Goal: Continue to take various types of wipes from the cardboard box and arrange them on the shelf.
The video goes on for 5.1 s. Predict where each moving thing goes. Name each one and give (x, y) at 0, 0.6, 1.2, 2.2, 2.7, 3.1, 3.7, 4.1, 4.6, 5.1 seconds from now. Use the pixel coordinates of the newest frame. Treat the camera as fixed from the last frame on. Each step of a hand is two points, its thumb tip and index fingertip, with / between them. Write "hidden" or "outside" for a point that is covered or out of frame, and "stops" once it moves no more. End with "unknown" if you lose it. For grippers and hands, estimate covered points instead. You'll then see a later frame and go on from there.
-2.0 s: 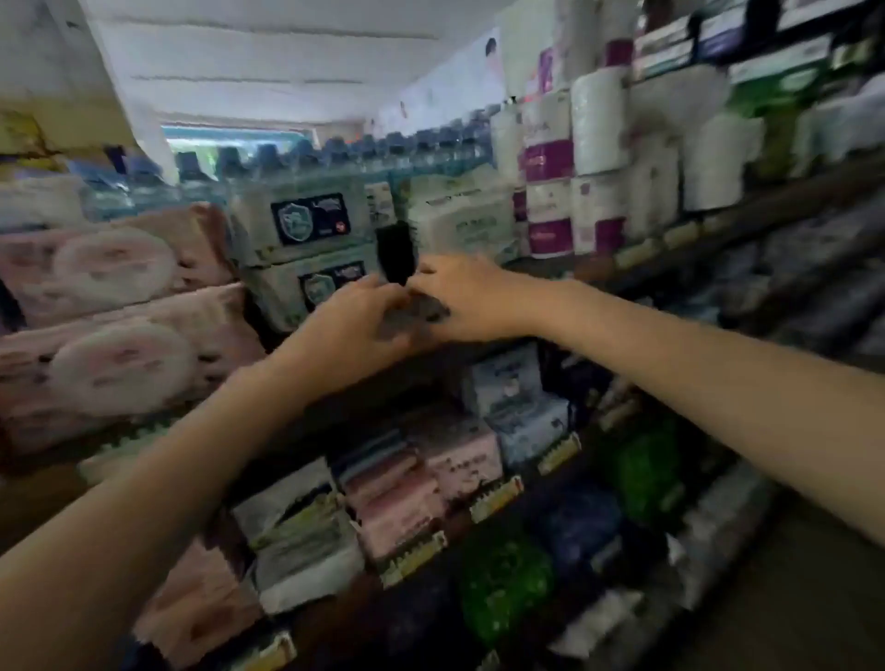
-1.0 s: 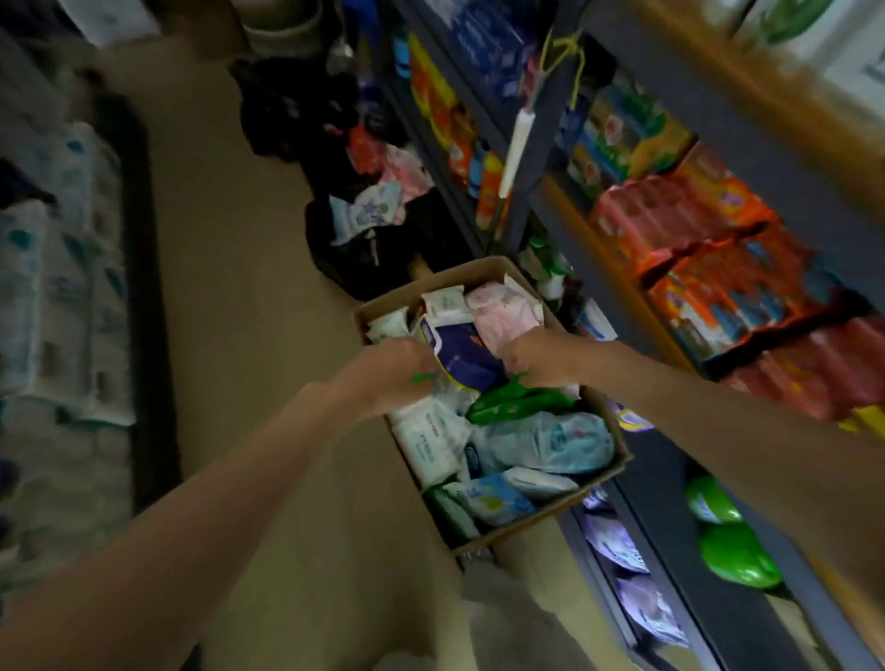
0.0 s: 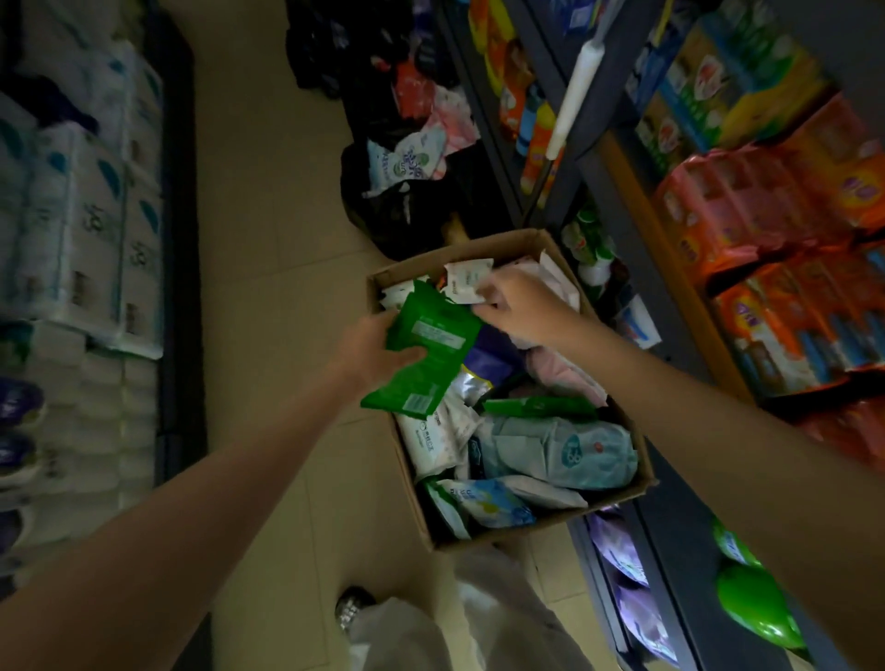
small green wipes packet: (423, 353) (349, 360) outside hidden hidden hidden hidden hidden hidden hidden
small green wipes packet: (539, 408) (400, 284) hidden hidden hidden hidden hidden hidden hidden hidden
left hand: (422, 350)/(407, 330) (320, 347)/(314, 341) unknown
right hand: (466, 308)/(479, 312) (416, 273)/(408, 260) unknown

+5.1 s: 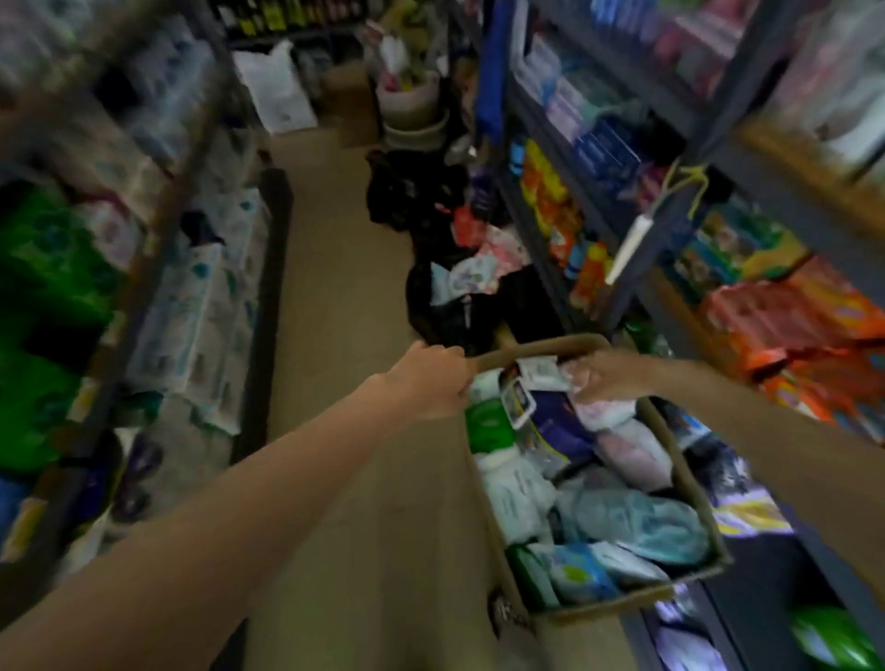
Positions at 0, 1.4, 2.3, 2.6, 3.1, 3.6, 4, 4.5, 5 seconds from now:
pink wipes pack with white lid: (602, 404) (566, 355) hidden hidden hidden hidden hidden hidden hidden
left hand: (466, 382)/(462, 372) (505, 372)/(504, 355) unknown
right hand: (579, 398)/(585, 395) (578, 304)/(591, 278) unknown

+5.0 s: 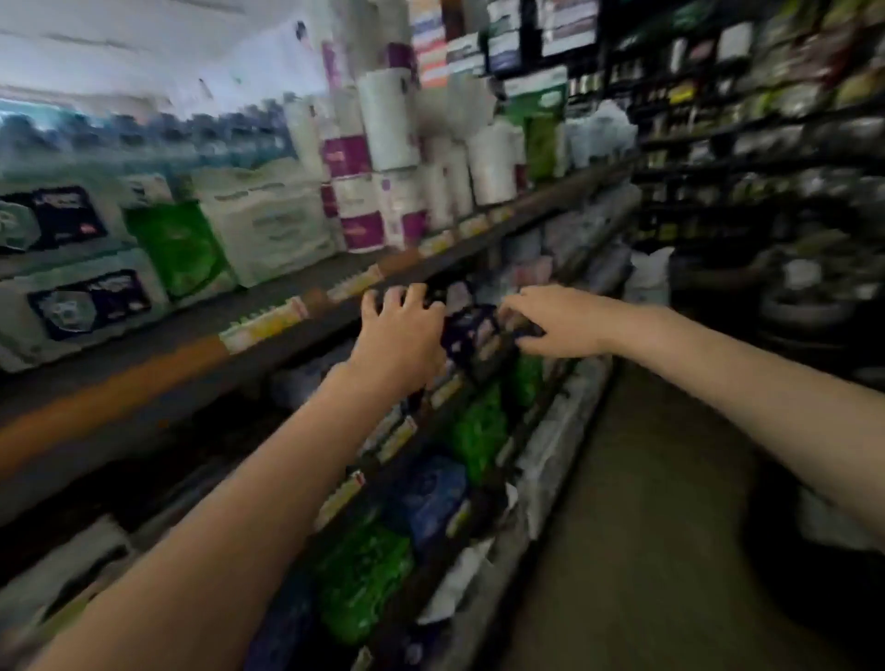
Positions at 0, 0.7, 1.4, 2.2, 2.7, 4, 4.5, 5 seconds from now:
light blue Liyou wipes pack: outside outside outside outside (570, 82) (56, 304) (40, 304) hidden
left hand: (437, 340)/(431, 313) outside outside outside (522, 153)/(434, 21) (36, 316)/outside (233, 220)/(223, 187) (859, 562)/(849, 542)
right hand: (513, 342)/(499, 319) outside outside outside (558, 265)/(574, 89) (122, 286)/(98, 256) (245, 247)/(245, 249) outside

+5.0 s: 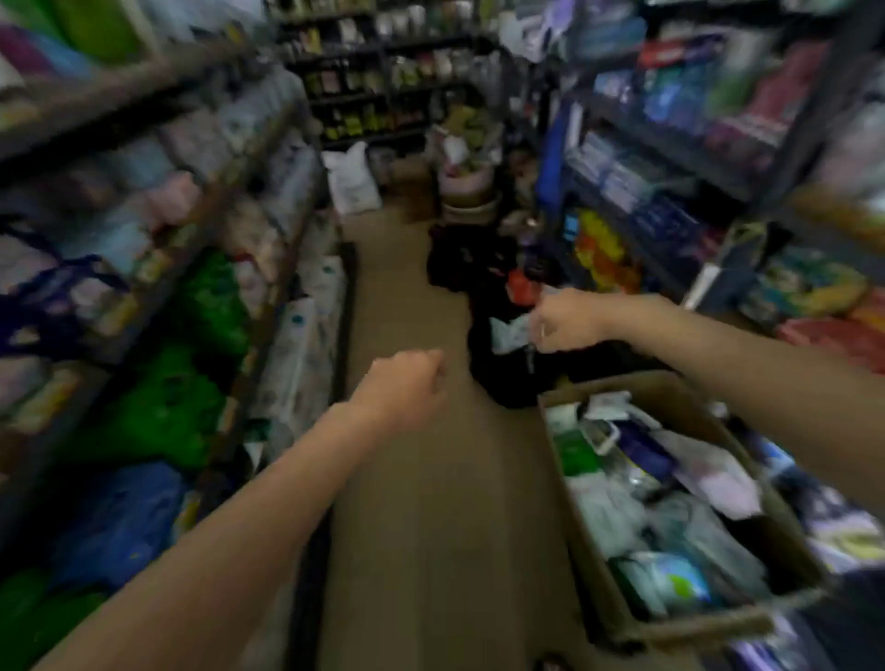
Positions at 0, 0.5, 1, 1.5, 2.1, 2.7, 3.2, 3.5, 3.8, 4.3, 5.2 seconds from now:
pink wipes pack with white lid: (712, 473) (712, 473) (712, 473) (712, 473) (699, 454) (711, 454) (585, 298) (377, 236) (114, 329) outside hidden
small white baby wipes packet: (606, 515) (606, 515) (606, 515) (600, 517) (625, 516) (610, 520) (610, 520) hidden hidden hidden hidden
left hand: (440, 387)/(439, 372) (625, 472)/(618, 461) (609, 518)/(604, 507) (589, 522)/(582, 504) (627, 489)/(623, 476) (654, 471)/(648, 461) (587, 291)/(558, 279) (348, 250)/(304, 216) (135, 430)/(84, 250) outside unknown
right hand: (536, 344)/(536, 347) (715, 471)/(729, 480) (649, 527)/(650, 527) (593, 522)/(604, 517) (692, 460)/(691, 446) (714, 435)/(705, 438) (578, 259)/(596, 250) (359, 158)/(387, 132) outside/(9, 96) outside unknown

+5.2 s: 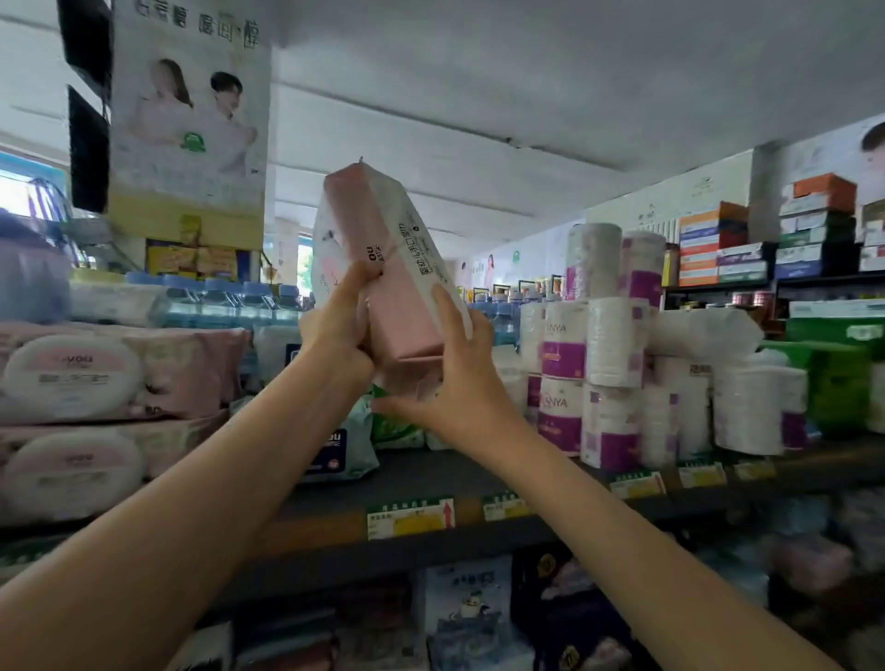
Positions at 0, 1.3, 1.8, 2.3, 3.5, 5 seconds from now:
pink wipes pack with white lid: (390, 277) (153, 456) (62, 401) (30, 493) (51, 500) hidden
left hand: (392, 264)/(390, 286) (143, 488)/(188, 406) (62, 446)/(117, 327) (30, 509)/(112, 415) (226, 442)/(244, 416) unknown
right hand: (371, 394)/(441, 273) (226, 418)/(242, 390) (98, 320)/(111, 275) (128, 462)/(157, 429) (219, 447)/(226, 429) unknown

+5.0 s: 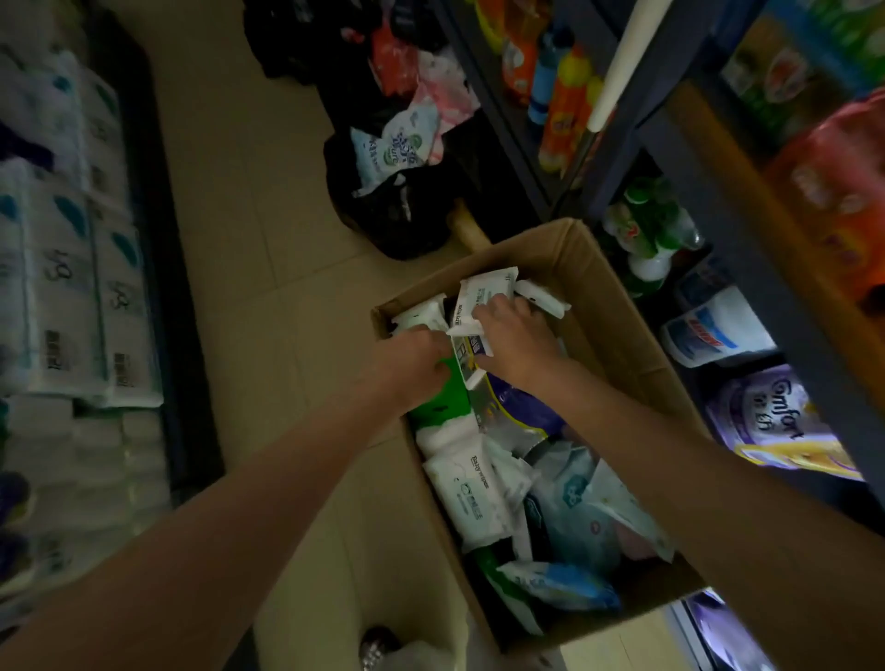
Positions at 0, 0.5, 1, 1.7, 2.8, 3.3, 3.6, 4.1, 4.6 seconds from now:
small white baby wipes packet: (483, 295) (475, 298) (421, 312) (168, 296) hidden hidden hidden hidden hidden
small white baby wipes packet: (541, 297) (533, 291) (519, 266) (193, 248) hidden hidden hidden hidden hidden
left hand: (433, 364)/(442, 352) (472, 298)/(462, 278) (418, 298)/(403, 299) outside/(116, 229) unknown
right hand: (476, 352)/(478, 307) (539, 267)/(527, 273) (524, 242)/(518, 235) (85, 152)/(69, 163) unknown

